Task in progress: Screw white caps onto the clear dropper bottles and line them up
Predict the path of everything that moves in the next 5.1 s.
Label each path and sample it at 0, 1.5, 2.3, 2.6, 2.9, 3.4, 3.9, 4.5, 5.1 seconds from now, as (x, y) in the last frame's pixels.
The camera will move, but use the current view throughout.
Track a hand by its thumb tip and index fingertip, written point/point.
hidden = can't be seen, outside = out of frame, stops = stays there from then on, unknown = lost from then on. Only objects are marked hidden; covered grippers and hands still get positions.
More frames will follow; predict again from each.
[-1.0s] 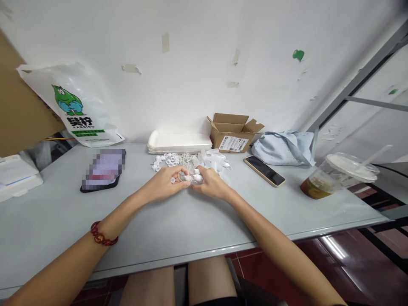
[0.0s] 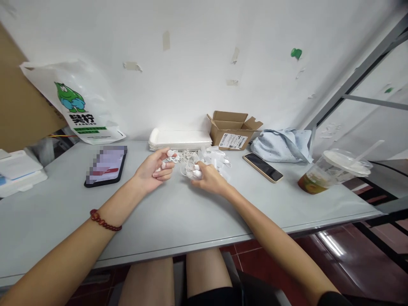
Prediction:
handful of white caps: (164, 162) hidden hidden hidden hidden hidden hidden hidden (173, 169)
left hand: (172, 149)/(174, 157) (194, 177)/(183, 187) (192, 168)/(177, 185) (192, 170)/(181, 188) (195, 175)/(183, 186) (193, 171)/(180, 182) (188, 166)/(186, 171) (188, 172)/(186, 174) (188, 169)/(180, 177)
right hand: (192, 181)/(195, 174) (195, 178)/(192, 171) (199, 176)/(194, 169) (199, 177)/(193, 169) (199, 176)/(194, 168) (199, 178)/(193, 168) (199, 177)/(192, 160) (197, 177)/(191, 169) (195, 179)/(190, 172)

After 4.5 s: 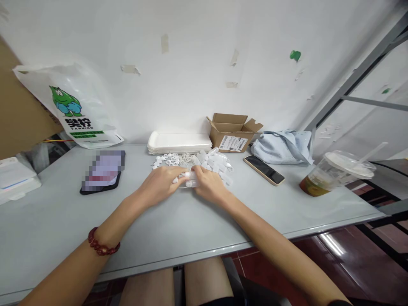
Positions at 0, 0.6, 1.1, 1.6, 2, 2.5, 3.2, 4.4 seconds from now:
bunch of clear dropper bottles: (191, 178) (188, 180) (186, 181) (186, 178) (184, 179) (187, 178) (188, 174) (202, 166)
handful of white caps: hidden (173, 175) (168, 174) (179, 176) (165, 169) (148, 161) hidden (152, 164)
left hand: (188, 177)/(187, 179) (189, 174)/(181, 182) (187, 173)/(177, 182) (185, 170)/(171, 182) (187, 172)/(171, 187) (157, 151)/(157, 155) (175, 159)/(172, 163) (159, 173)/(151, 163)
right hand: (197, 182)/(192, 174) (196, 183)/(191, 177) (195, 182)/(191, 176) (195, 182)/(191, 176) (194, 182)/(189, 176) (195, 181)/(191, 173) (195, 181)/(191, 171) (200, 172)/(199, 164)

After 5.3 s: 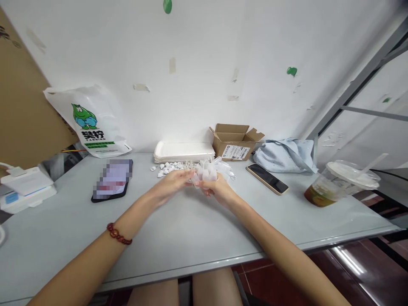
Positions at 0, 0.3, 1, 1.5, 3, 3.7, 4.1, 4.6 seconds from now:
bunch of clear dropper bottles: (204, 175) (192, 194) (197, 181) (200, 178) (222, 163) (226, 159) (214, 169) (223, 171)
white rubber bands: hidden hidden (187, 177) (170, 162) (179, 169) hidden hidden hidden
pile of clear dropper bottles: (222, 169) (222, 169) (222, 169) (222, 169) (222, 169) (222, 169) (220, 181) (233, 184)
left hand: (197, 169)/(202, 179) (201, 174)/(204, 183) (191, 169)/(190, 176) (171, 151)/(177, 158) (186, 167)/(177, 175) (189, 159)/(190, 162) (214, 192)/(209, 170) (224, 196)/(214, 166)
right hand: (196, 184)/(200, 183) (186, 207)/(188, 200) (188, 195)/(192, 191) (188, 190)/(194, 188) (212, 166)/(216, 166) (222, 161)/(225, 160) (213, 176)/(216, 169) (224, 164)/(226, 157)

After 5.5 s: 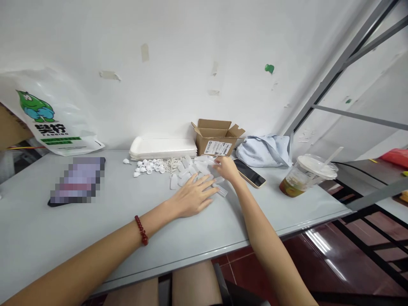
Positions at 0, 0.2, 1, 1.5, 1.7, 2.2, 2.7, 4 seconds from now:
bunch of white-capped clear dropper bottles: (215, 162) (219, 154) (203, 158) (213, 152) (211, 153) (210, 156) (222, 149) (219, 155)
pile of clear dropper bottles: (199, 172) (195, 174) (191, 173) (191, 174) (190, 175) (192, 174) (194, 177) (203, 172)
left hand: (212, 200)/(219, 190) (211, 200)/(217, 190) (210, 198)/(214, 189) (209, 197)/(213, 188) (209, 198)/(213, 188) (210, 197)/(215, 189) (232, 186)/(232, 183) (223, 193)/(223, 181)
right hand: (214, 166)/(214, 166) (219, 156)/(219, 152) (202, 161)/(198, 158) (213, 155)/(210, 150) (213, 155)/(210, 154) (210, 157)/(204, 152) (219, 149)/(218, 145) (220, 159)/(219, 152)

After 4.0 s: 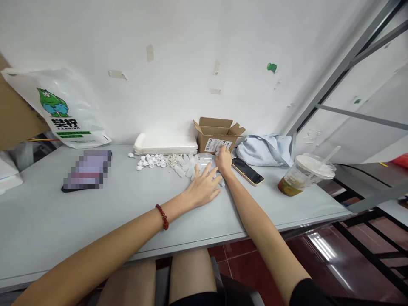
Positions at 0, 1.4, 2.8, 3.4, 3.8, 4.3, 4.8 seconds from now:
bunch of white-capped clear dropper bottles: (219, 152) (182, 165) (173, 169) (171, 174) (170, 174) (181, 171) (180, 175)
pile of clear dropper bottles: (200, 167) (193, 160) stops
left hand: (219, 189)/(220, 177) (178, 158)/(188, 177) (184, 173)/(187, 170) (184, 170)/(181, 173) (187, 174)/(180, 174) (170, 157)/(175, 167) (176, 167)/(176, 174)
right hand: (219, 156)/(218, 150) (172, 168)/(173, 163) (169, 185)/(167, 179) (170, 187)/(164, 179) (163, 193)/(165, 189) (174, 183)/(179, 180) (173, 184)/(175, 181)

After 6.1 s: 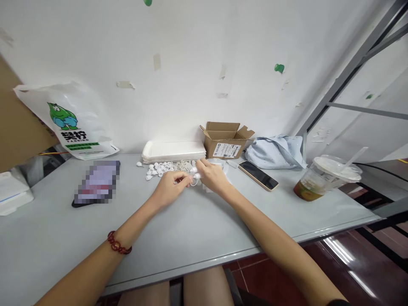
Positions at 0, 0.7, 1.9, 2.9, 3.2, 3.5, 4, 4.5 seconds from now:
left hand: (191, 178)/(188, 189) (190, 174)/(188, 182) (192, 178)/(192, 179) (193, 179)/(193, 177) (191, 179)/(193, 177) (190, 174)/(185, 186) (185, 177)/(181, 185) (178, 170)/(179, 176)
right hand: (203, 172)/(197, 170) (204, 173)/(199, 172) (197, 178)/(196, 175) (197, 178)/(196, 175) (197, 177)/(197, 175) (198, 178)/(196, 174) (197, 174)/(195, 175) (204, 173)/(200, 170)

